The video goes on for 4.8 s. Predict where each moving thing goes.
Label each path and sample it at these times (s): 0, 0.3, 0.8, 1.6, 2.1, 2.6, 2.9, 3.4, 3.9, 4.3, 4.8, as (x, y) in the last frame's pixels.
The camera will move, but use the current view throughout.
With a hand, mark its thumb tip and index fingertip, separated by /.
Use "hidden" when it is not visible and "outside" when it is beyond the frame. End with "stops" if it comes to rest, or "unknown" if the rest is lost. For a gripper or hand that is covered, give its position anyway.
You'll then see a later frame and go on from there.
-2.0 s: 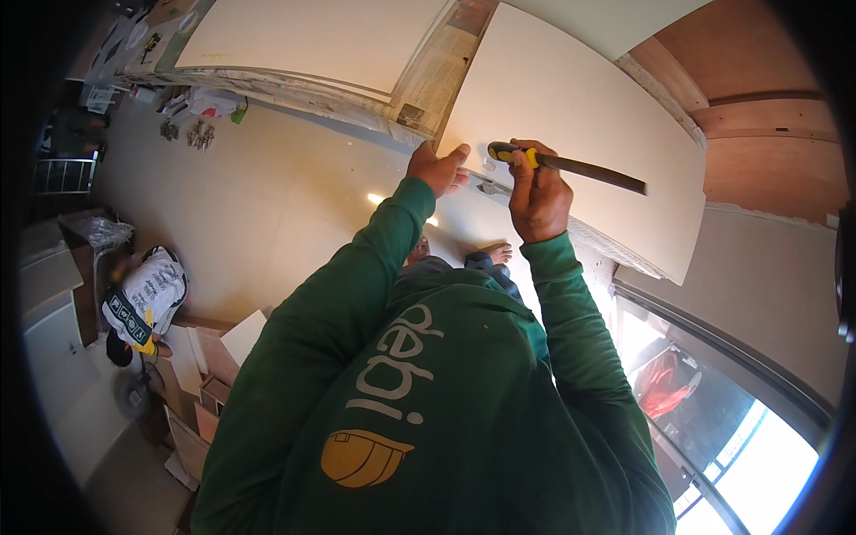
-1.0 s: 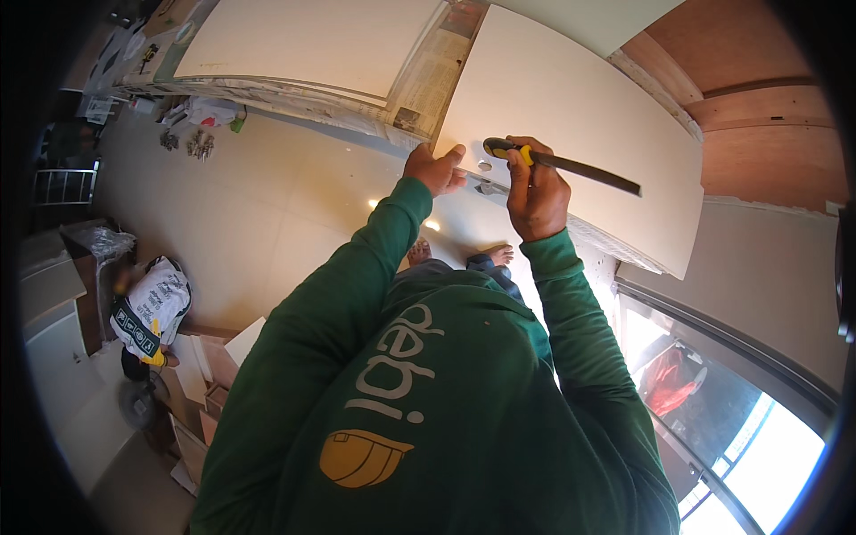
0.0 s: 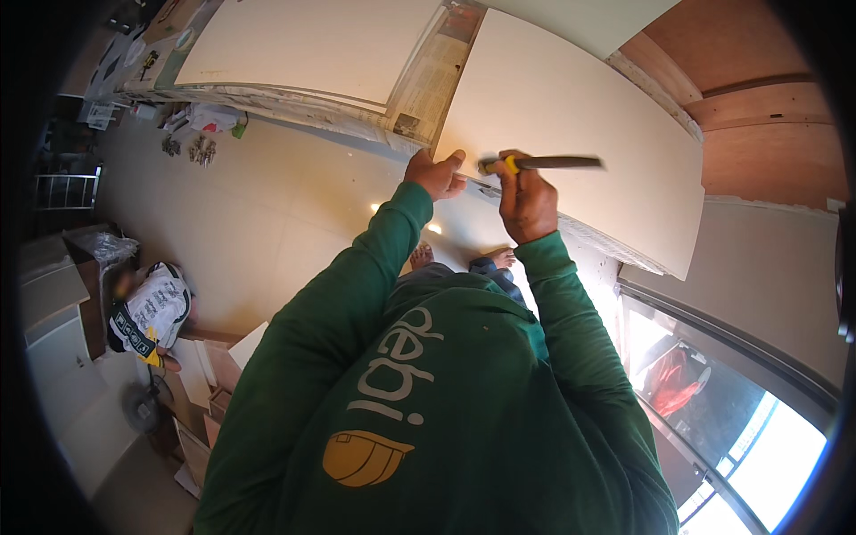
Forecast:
metal file with black and yellow handle: (540, 162) (546, 168) (554, 166) (541, 166) (563, 169) (566, 196) (622, 254) (691, 349) (673, 285) (675, 251) (666, 275)
large white cabinet door panel: (575, 134) (574, 134) (575, 133) (575, 135) (576, 137) (575, 132) (581, 142) (616, 155) (589, 139) (573, 130) (572, 128)
left hand: (462, 155)/(448, 159) (463, 156)/(446, 159) (461, 155)/(445, 160) (461, 154)/(446, 162) (463, 152)/(449, 162) (470, 153)/(454, 160) (486, 162)/(484, 177) (593, 207)/(584, 216) (618, 203)/(602, 217) (617, 208)/(603, 232) (614, 209)/(604, 232)
right hand: (505, 162)/(509, 152) (511, 163)/(514, 153) (512, 165)/(515, 155) (504, 169)/(507, 158) (511, 163)/(516, 152) (540, 188)/(538, 175) (609, 246)/(606, 234) (688, 337)/(685, 331) (681, 272)/(670, 270) (666, 248)/(662, 256) (669, 254)/(671, 257)

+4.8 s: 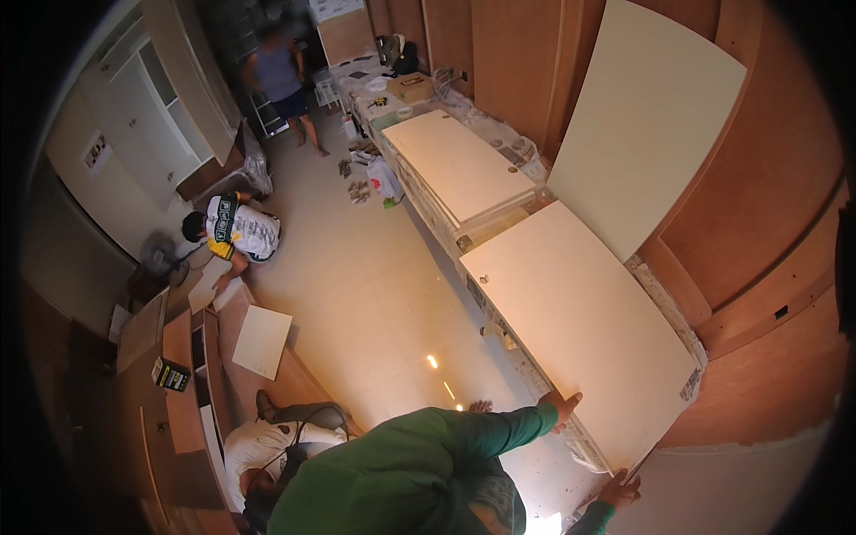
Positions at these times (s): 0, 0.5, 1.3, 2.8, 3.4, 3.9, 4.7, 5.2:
metal file with black and yellow handle: (613, 492) (630, 468) (656, 456) (638, 465) (636, 458) (642, 462) (634, 450) (634, 452)
large white cabinet door panel: (583, 318) (583, 320) (594, 335) (600, 346) stops
left hand: (583, 393)/(568, 415) (590, 407)/(579, 425) (580, 399)/(568, 407) (584, 411)/(574, 414) stops
right hand: (625, 471)/(629, 479) (619, 461)/(619, 468) (643, 448)/(646, 444) (624, 448)/(624, 442) (621, 445)/(621, 439) (628, 448)/(629, 441) (617, 444)/(616, 439) (619, 442)/(619, 438)

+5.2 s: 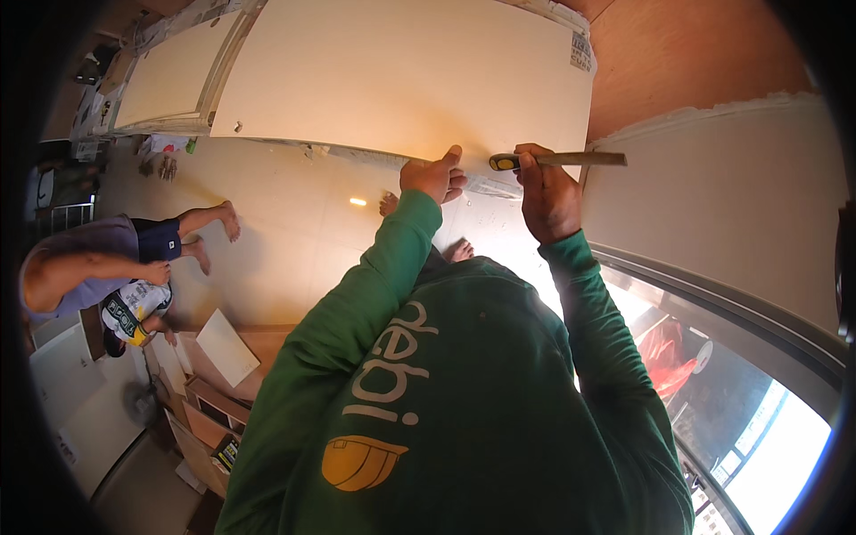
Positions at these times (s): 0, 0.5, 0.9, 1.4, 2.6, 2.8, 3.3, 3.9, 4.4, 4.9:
metal file with black and yellow handle: (558, 159) (568, 161) (561, 160) (593, 157) (573, 166) (593, 154) (560, 164) (593, 167) (561, 163) (574, 131)
right hand: (525, 158)/(522, 153) (534, 155)/(530, 148) (531, 153)/(527, 146) (546, 148)/(542, 137) (533, 155)/(533, 146) (552, 143)/(548, 135) (531, 162)/(529, 160) (558, 144)/(550, 138) (531, 164)/(527, 160) (548, 135)/(544, 141)

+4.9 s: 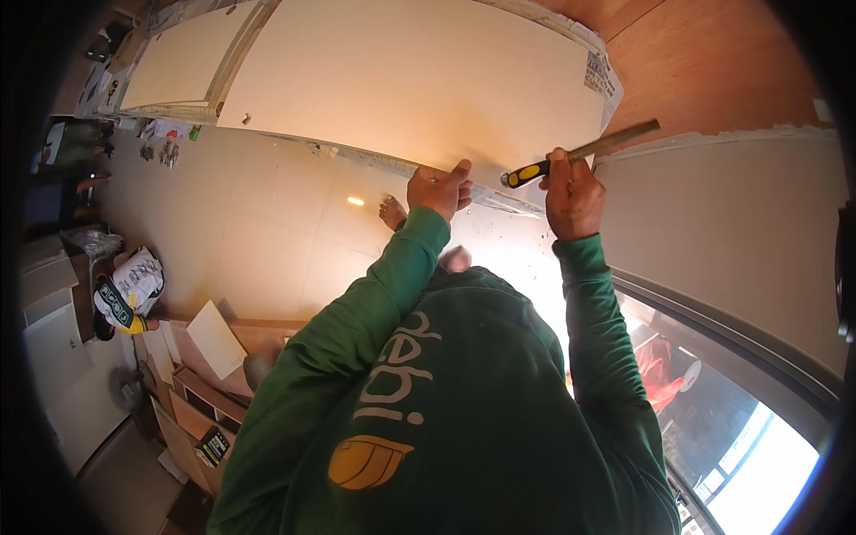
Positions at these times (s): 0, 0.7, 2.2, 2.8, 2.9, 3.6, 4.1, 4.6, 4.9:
metal file with black and yellow handle: (580, 152) (564, 196) (557, 207) (572, 193) (598, 193) (587, 195) (593, 190) (557, 178) (574, 174)
right hand: (556, 155)/(551, 160) (540, 183)/(536, 178) (534, 192)/(533, 184) (543, 179)/(540, 171) (566, 173)/(562, 161) (556, 177)/(552, 166) (552, 170)/(550, 161) (529, 178)/(528, 169) (538, 168)/(537, 159)

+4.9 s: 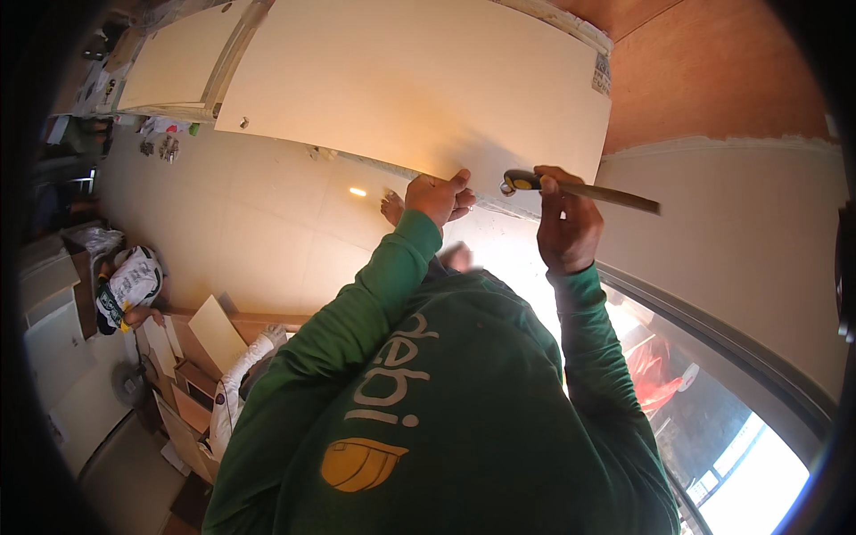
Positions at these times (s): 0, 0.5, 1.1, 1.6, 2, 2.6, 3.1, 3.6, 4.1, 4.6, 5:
metal file with black and yellow handle: (582, 190) (570, 188) (612, 209) (560, 193) (586, 206) (577, 206) (602, 203) (560, 197) (579, 202) (601, 197) (589, 202)
large white cabinet door panel: (421, 82) (404, 71) (412, 77) (425, 72) stops
right hand: (545, 181)/(544, 172) (546, 186)/(536, 180) (589, 199)/(582, 184) (536, 189)/(536, 179) (555, 193)/(552, 182) (548, 193)/(548, 183) (562, 183)/(560, 172) (534, 193)/(534, 183) (550, 191)/(549, 180) (567, 180)/(567, 167) (554, 187)/(553, 175)

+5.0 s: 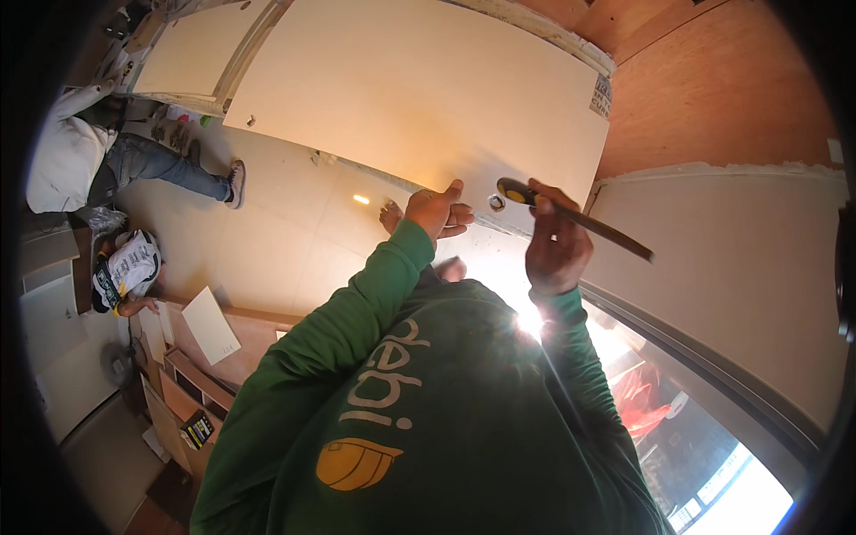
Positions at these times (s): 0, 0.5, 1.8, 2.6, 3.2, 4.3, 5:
metal file with black and yellow handle: (575, 217) (571, 214) (578, 217) (553, 214) (638, 206) (555, 257) (570, 208)
left hand: (461, 180)/(460, 198) (461, 178)/(462, 197) (461, 178)/(466, 199) (463, 178)/(469, 198) (466, 182)/(467, 198) (484, 215)/(491, 186) (479, 219)/(491, 193)
right hand: (540, 201)/(540, 189) (541, 200)/(542, 189) (545, 200)/(547, 190) (529, 208)/(530, 199) (614, 195)/(607, 177) (535, 238)/(538, 247) (547, 212)/(543, 214)

